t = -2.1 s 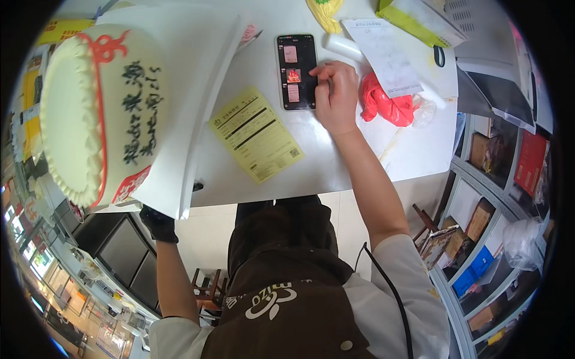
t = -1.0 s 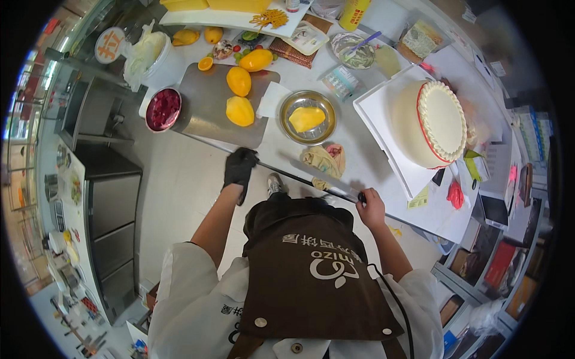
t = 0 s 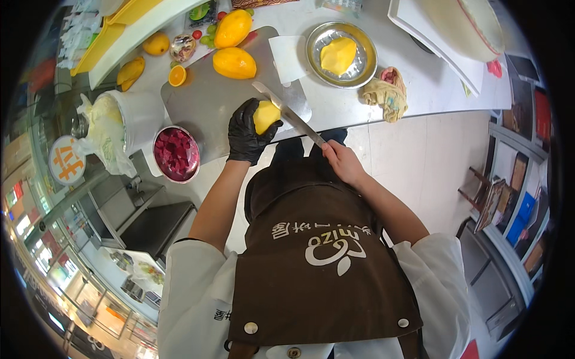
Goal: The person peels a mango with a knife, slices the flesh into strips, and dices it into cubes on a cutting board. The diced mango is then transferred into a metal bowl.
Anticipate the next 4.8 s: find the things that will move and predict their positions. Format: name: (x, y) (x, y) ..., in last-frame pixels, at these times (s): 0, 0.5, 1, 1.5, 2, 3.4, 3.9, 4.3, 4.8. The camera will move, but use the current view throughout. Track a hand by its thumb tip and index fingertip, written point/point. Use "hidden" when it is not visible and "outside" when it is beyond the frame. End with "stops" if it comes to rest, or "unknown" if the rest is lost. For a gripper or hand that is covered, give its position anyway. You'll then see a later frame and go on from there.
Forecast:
long knife with black handle: (292, 118) (290, 125) (288, 128) (284, 129) (279, 133) (306, 105) (298, 116) (301, 94) (285, 106)
peeled mango: (265, 118) (263, 118) (261, 111) (262, 109) (265, 108) (237, 83) (259, 105) (261, 99) (252, 104)
left hand: (277, 124)/(257, 102) (278, 124)/(257, 103) (278, 118)/(252, 99) (280, 118)/(250, 95) (281, 119)/(254, 94) (253, 84)/(222, 70) (263, 118)/(247, 90) (256, 111)/(249, 88) (260, 110)/(257, 93)
right hand: (324, 146)/(327, 154) (305, 146)/(306, 159) (304, 149)/(307, 160) (295, 143)/(299, 150) (293, 148)/(299, 153) (332, 143)/(336, 154) (322, 146)/(327, 161) (323, 134)/(325, 147) (303, 131)/(308, 147)

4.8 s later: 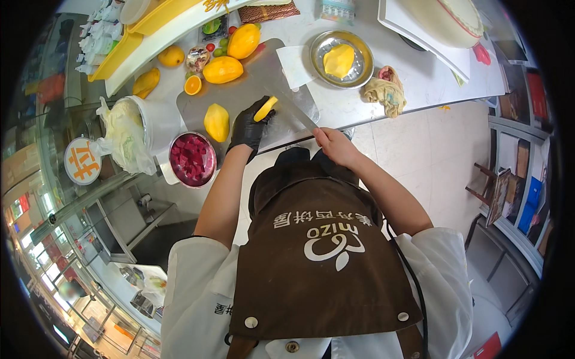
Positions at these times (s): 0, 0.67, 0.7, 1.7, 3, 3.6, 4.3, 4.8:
long knife with black handle: (295, 110) (278, 113) (278, 111) (271, 114) (279, 122) (299, 105) (307, 113) (284, 93)
peeled mango: (265, 109) (267, 96) (266, 96) (264, 97) (279, 92) (265, 100) (260, 99) (245, 90)
mango strip: hidden hidden hidden hidden (254, 97) (253, 123) stops
left hand: (273, 114)/(269, 99) (268, 111)/(266, 106) (268, 109)/(266, 104) (265, 115)/(261, 107) (258, 118)/(256, 111) (262, 113)/(249, 95) (262, 106)/(258, 85) (255, 98)/(252, 88)
right hand: (314, 130)/(319, 146) (308, 134)/(314, 144) (309, 132)/(314, 141) (301, 132)/(310, 139) (295, 128)/(303, 146) (318, 129)/(325, 133) (330, 142)/(333, 146) (312, 130)/(315, 134)

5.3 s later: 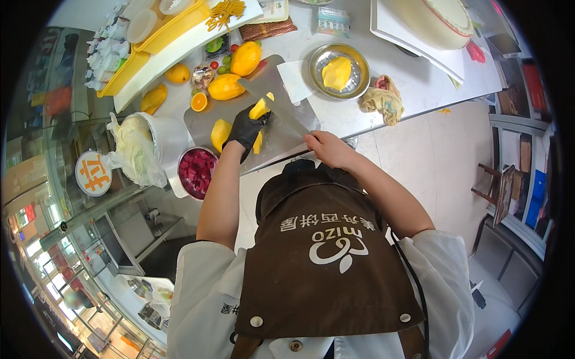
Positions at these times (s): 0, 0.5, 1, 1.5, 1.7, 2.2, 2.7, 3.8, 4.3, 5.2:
long knife with black handle: (279, 111) (279, 122) (287, 120) (278, 116) (277, 122) (272, 123) (268, 126) (296, 129) (300, 117) (292, 115)
peeled mango: (261, 107) (266, 106) (260, 106) (261, 108) (256, 106) (263, 108) (266, 114) (267, 127) (270, 130) (273, 120)
left hand: (268, 118)/(266, 106) (264, 121)/(265, 112) (260, 111)/(257, 106) (265, 114)/(263, 109) (259, 114)/(258, 111) (261, 119)/(261, 117) (265, 124)/(263, 123) (261, 125)/(261, 120) (280, 133)/(262, 110) (273, 134)/(266, 111)
right hand: (305, 137)/(310, 147) (303, 144)/(311, 157) (306, 137)/(312, 151) (295, 136)/(304, 150) (300, 143)/(310, 156) (296, 145)/(307, 159) (291, 145)/(300, 160) (314, 146)/(318, 151) (313, 138)/(317, 143) (316, 149)/(320, 151)

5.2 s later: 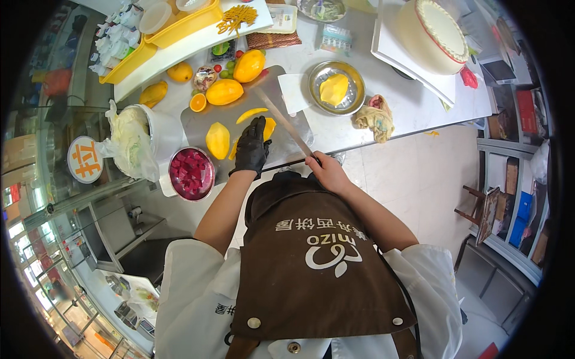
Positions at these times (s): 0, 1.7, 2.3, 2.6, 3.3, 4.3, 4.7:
long knife with black handle: (287, 126) (262, 121) (252, 144) (266, 140) (297, 139) (247, 152) (264, 145)
peeled mango: (267, 129) (260, 154) (260, 157) (257, 157) (247, 154) (276, 149) (264, 152)
left hand: (266, 142)/(263, 119) (251, 139)/(256, 127) (241, 138)/(246, 129) (239, 134)/(246, 132) (237, 133)/(259, 132) (277, 159)/(284, 140) (267, 153)/(272, 137)
right hand: (307, 160)/(311, 162) (315, 154)/(328, 151) (303, 159)/(327, 153) (311, 155)/(333, 153) (318, 145)/(331, 160) (297, 164)/(316, 156) (309, 157)/(330, 151)

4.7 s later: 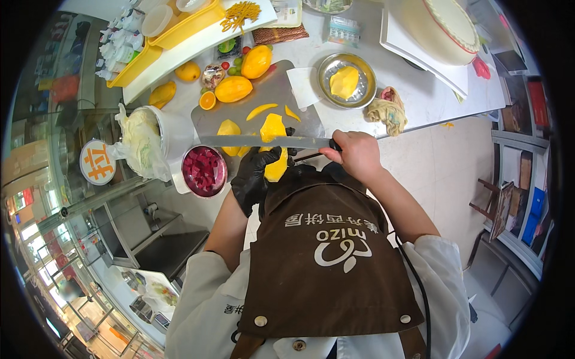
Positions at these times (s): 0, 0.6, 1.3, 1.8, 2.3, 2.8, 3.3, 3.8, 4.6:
long knife with black handle: (274, 142) (282, 146) (313, 134) (341, 136) (438, 176) (458, 223) (444, 166) (357, 130) (339, 135)
peeled mango: (274, 149) (274, 158) (251, 150) (278, 129) (422, 154) hidden hidden hidden hidden
mango strip: (244, 149) (244, 149) (244, 149) (244, 149) (244, 149) (249, 146) (255, 142) (261, 137) (247, 143)
left hand: (277, 150)/(282, 133) (274, 159)/(280, 150) (238, 141)/(267, 134) (261, 110)/(302, 116) (432, 145)/(431, 151) (520, 120)/(514, 130) (423, 135)/(415, 139) (259, 142)/(248, 131) (269, 126)/(263, 115)
right hand: (320, 152)/(341, 146) (317, 153)/(334, 150) (341, 146)/(353, 155) (371, 162)/(376, 172) (439, 204)/(431, 209) (451, 237)/(441, 240) (452, 186)/(452, 190) (382, 151)/(391, 153) (351, 152)/(360, 158)

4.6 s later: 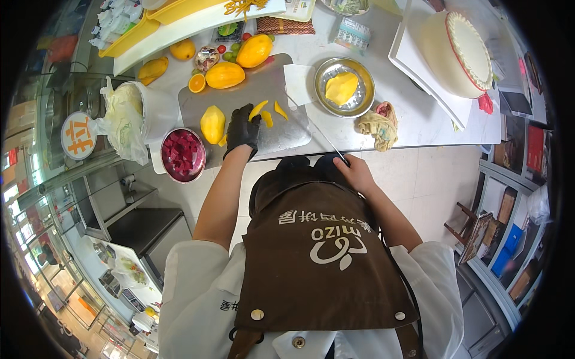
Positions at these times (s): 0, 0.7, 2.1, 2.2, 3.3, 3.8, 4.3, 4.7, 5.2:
long knife with black handle: (326, 140) (319, 137) (292, 133) (294, 140) (292, 142) (289, 125) (296, 142) (291, 139) (288, 140)
mango strip: (223, 140) (223, 140) (223, 140) (223, 140) (223, 140) (233, 134) (242, 129) (243, 131) (251, 134)
curved mango strip: (258, 109) (279, 112) (275, 118) (275, 120) hidden hidden hidden hidden hidden
left hand: (256, 118)/(252, 106) (280, 121)/(274, 104) (272, 132)/(267, 128) (271, 132)/(266, 128) (267, 131)/(262, 129) (246, 135)/(243, 118) (240, 132)/(236, 123) (249, 133)/(241, 123) (256, 134)/(250, 126)
right hand: (335, 160)/(343, 166) (338, 154)/(342, 165) (315, 151)/(323, 161) (316, 152)/(324, 162) (315, 154)/(323, 163) (318, 148)/(323, 162) (318, 154)/(324, 162) (313, 152)/(318, 160) (311, 153)/(321, 162)

